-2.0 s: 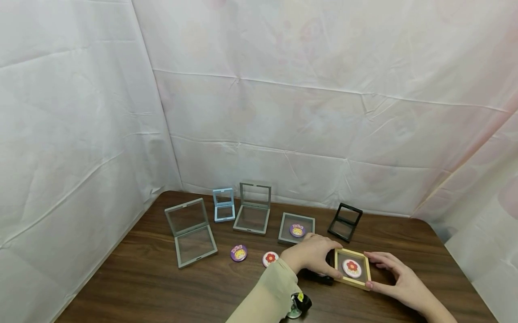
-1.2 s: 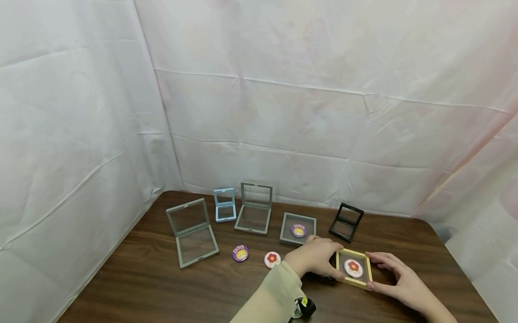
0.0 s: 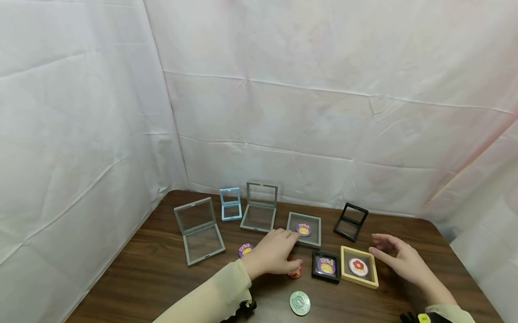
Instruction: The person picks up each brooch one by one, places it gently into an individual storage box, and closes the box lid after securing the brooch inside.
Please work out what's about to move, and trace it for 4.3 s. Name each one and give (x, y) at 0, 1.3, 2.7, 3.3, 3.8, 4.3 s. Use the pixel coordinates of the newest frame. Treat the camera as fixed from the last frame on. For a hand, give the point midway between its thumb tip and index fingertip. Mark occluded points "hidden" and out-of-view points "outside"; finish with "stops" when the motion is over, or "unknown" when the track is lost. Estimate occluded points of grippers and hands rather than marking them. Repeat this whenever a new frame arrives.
left hand: (302, 250) (280, 255) (281, 259) stops
right hand: (373, 244) (364, 218) (359, 222) (355, 224) stops

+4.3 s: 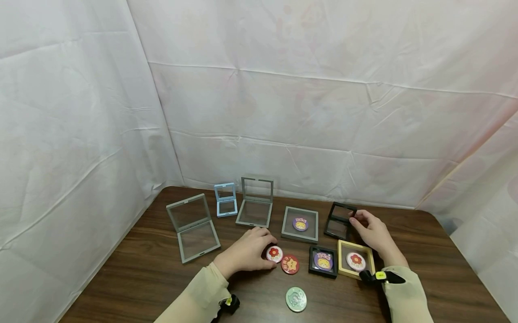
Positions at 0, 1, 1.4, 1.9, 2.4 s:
white brooch with red flower: (274, 254) (274, 253) (274, 253) (273, 250) (286, 233)
left hand: (275, 256) (274, 256) (274, 256) (273, 254) (285, 238)

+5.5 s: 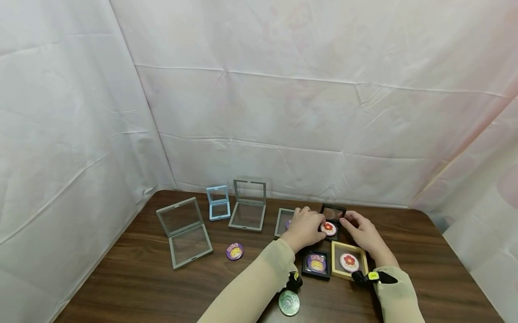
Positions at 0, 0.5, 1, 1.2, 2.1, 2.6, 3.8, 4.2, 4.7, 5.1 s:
right hand: (341, 220) (341, 220) (340, 221) (340, 221) (343, 215) (344, 214) (335, 231) (335, 229) stops

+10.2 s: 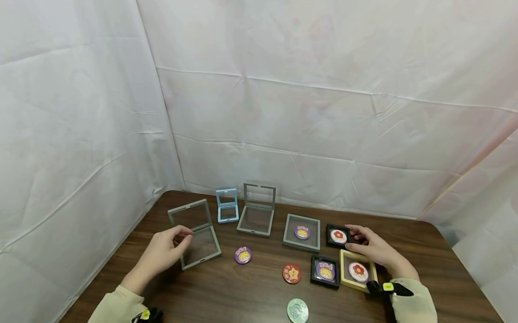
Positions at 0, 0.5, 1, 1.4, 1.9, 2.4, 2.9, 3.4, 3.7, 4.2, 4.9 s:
large grey storage box: (195, 233) (190, 232) (190, 232) (203, 231) (215, 230) stops

